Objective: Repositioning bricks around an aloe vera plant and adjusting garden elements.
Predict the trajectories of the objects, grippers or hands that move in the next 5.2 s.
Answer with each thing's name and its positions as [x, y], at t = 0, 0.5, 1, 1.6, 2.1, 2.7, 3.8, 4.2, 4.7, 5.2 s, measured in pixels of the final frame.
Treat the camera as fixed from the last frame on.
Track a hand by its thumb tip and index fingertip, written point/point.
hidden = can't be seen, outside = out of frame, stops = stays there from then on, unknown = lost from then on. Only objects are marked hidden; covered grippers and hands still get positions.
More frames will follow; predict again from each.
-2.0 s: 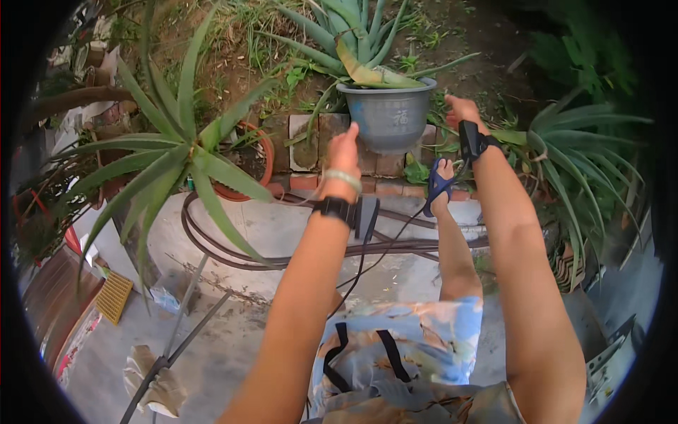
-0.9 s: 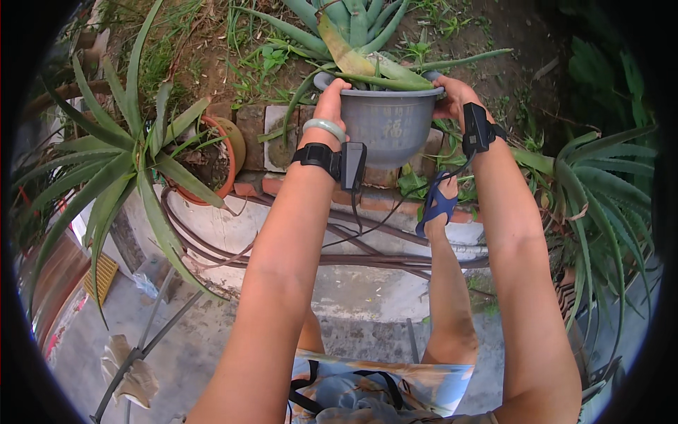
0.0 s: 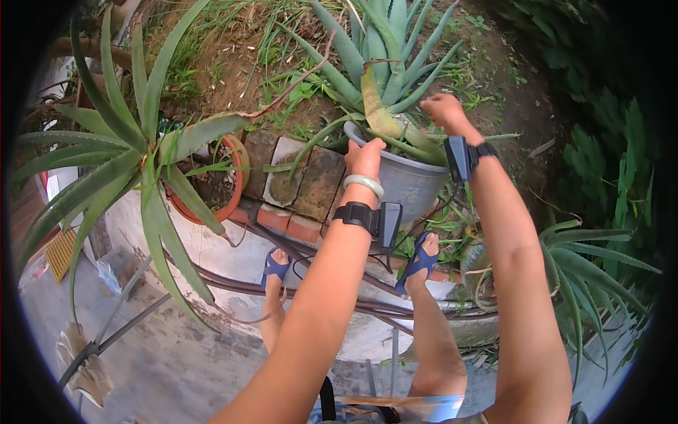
gray plastic pot with large aloe vera: [400, 159] [399, 155] [396, 158] [397, 156] [394, 161] [391, 159] [393, 157] [396, 160] [398, 166] [381, 188]
left hand: [378, 146]/[367, 137] [382, 147]/[369, 139] [381, 146]/[371, 142] [381, 147]/[371, 143] [378, 156]/[369, 149] [376, 155]/[367, 147] [378, 154]/[365, 140] [377, 155]/[360, 141] [376, 165]/[360, 147] [366, 200]/[354, 179]
right hand: [420, 103]/[426, 108] [384, 81]/[404, 86] [391, 81]/[406, 80] [398, 80]/[410, 79] [400, 84]/[417, 82] [395, 86]/[414, 82] [383, 30]/[393, 37] [383, 44]/[396, 39] [387, 46]/[395, 36] [375, 54]/[378, 36]

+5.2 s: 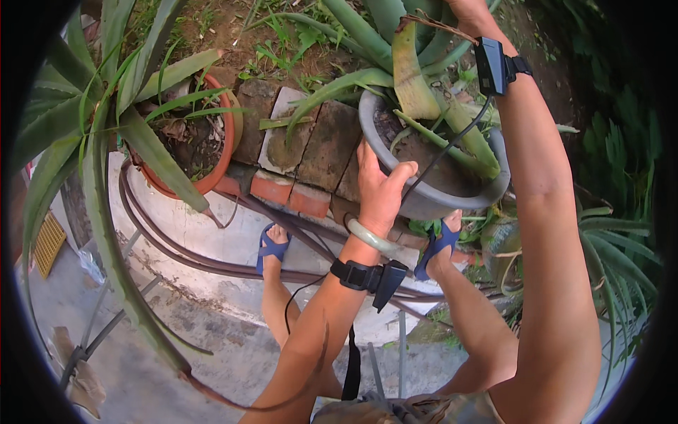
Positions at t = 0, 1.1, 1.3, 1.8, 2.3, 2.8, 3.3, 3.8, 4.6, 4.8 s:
gray plastic pot with large aloe vera: [435, 146] [412, 238] [414, 241] [412, 225] [417, 217] [400, 214] [402, 218] [391, 212] [387, 206] [383, 203]
left hand: [406, 163]/[389, 134] [369, 256]/[345, 229] [363, 259]/[353, 219] [353, 255]/[370, 224] [343, 264]/[365, 233] [328, 268]/[353, 234] [332, 267]/[356, 235] [319, 191]/[314, 186] [334, 150]/[332, 134] [346, 123]/[343, 116]
right hand: outside [456, 202]/[490, 176] [457, 208]/[491, 186] [468, 174]/[499, 154] [465, 271]/[477, 267] [449, 219]/[463, 214] [450, 221]/[466, 215] [452, 223]/[464, 219] [430, 240]/[449, 237] [419, 245]/[440, 246]

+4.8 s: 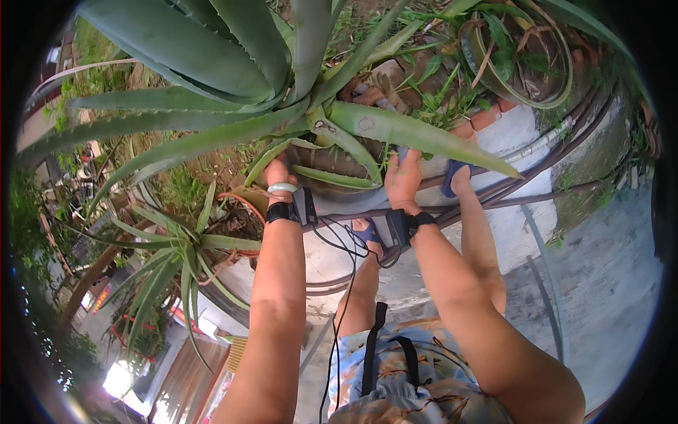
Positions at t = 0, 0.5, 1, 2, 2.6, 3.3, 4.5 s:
gray plastic pot with large aloe vera: [337, 159] [331, 155] [327, 147] [349, 144] [336, 147] [331, 156] [334, 152]
left hand: [277, 149]/[278, 144] [279, 131]/[275, 127] [274, 125]/[270, 122] [287, 130]/[271, 121] [313, 189]/[287, 181] [310, 195]/[286, 188] [302, 183]/[279, 168]
right hand: [395, 156]/[415, 138] [390, 165]/[404, 156] [385, 170]/[401, 165] [371, 186]/[382, 190] [363, 190]/[374, 195] [390, 130]/[397, 128] [393, 161]/[408, 153]

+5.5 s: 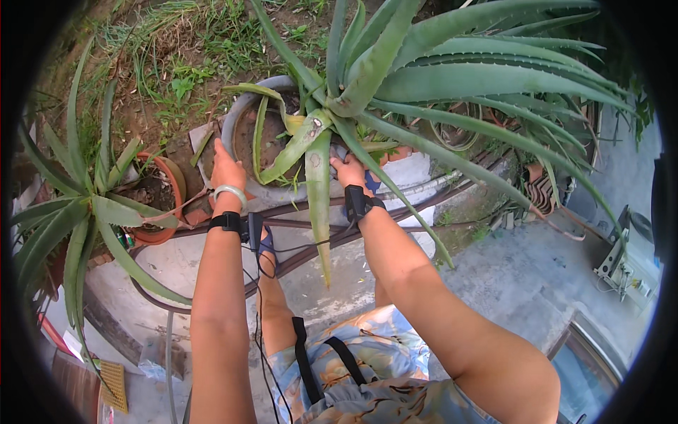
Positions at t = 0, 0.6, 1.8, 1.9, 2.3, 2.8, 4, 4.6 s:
left hand: [238, 162]/[217, 139] [236, 162]/[217, 140] [237, 174]/[216, 156] [240, 176]/[216, 159] [241, 175]/[216, 157] [236, 166]/[216, 143] [247, 200]/[241, 175] [248, 210]/[246, 180]
right hand: [331, 160]/[343, 166] [328, 159]/[338, 165] [334, 156]/[336, 155] [334, 155]/[339, 152] [336, 157]/[341, 152] [334, 165]/[339, 163] [321, 172]/[329, 166] [377, 252]/[380, 246]

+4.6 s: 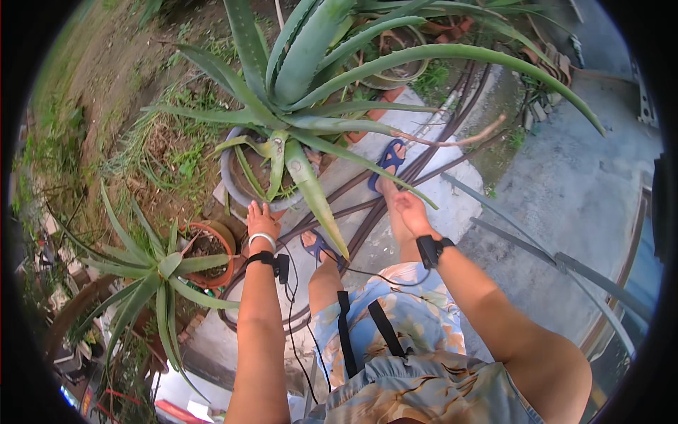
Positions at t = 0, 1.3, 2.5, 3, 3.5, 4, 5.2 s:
gray plastic pot with large aloe vera: [265, 164] [263, 164] [258, 167] [246, 171] [257, 167] [268, 164] [265, 156]
left hand: [276, 223]/[264, 202] [279, 226]/[268, 202] [276, 225]/[255, 205] [262, 227]/[243, 205] [273, 224]/[253, 203] [293, 207]/[265, 199] [285, 207]/[271, 194]
right hand: [395, 204]/[395, 198] [410, 283]/[409, 279] [431, 263]/[429, 260] [434, 233]/[432, 231] [419, 182]/[409, 191] [419, 176]/[407, 190] [404, 194]/[400, 190]

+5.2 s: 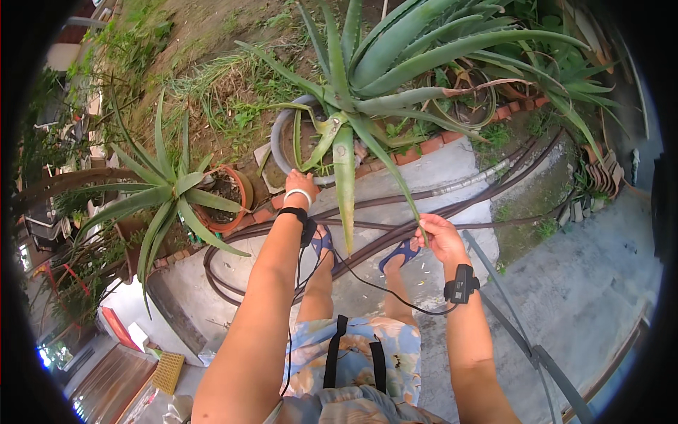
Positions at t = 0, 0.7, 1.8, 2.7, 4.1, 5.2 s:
gray plastic pot with large aloe vera: [316, 138] hidden [310, 152] [305, 153] [309, 147] [316, 144]
right hand: [422, 221]/[420, 217] [407, 237]/[407, 234] [382, 152]/[379, 155] [366, 152]/[368, 155] [425, 181]/[417, 186] [406, 234]/[410, 227]

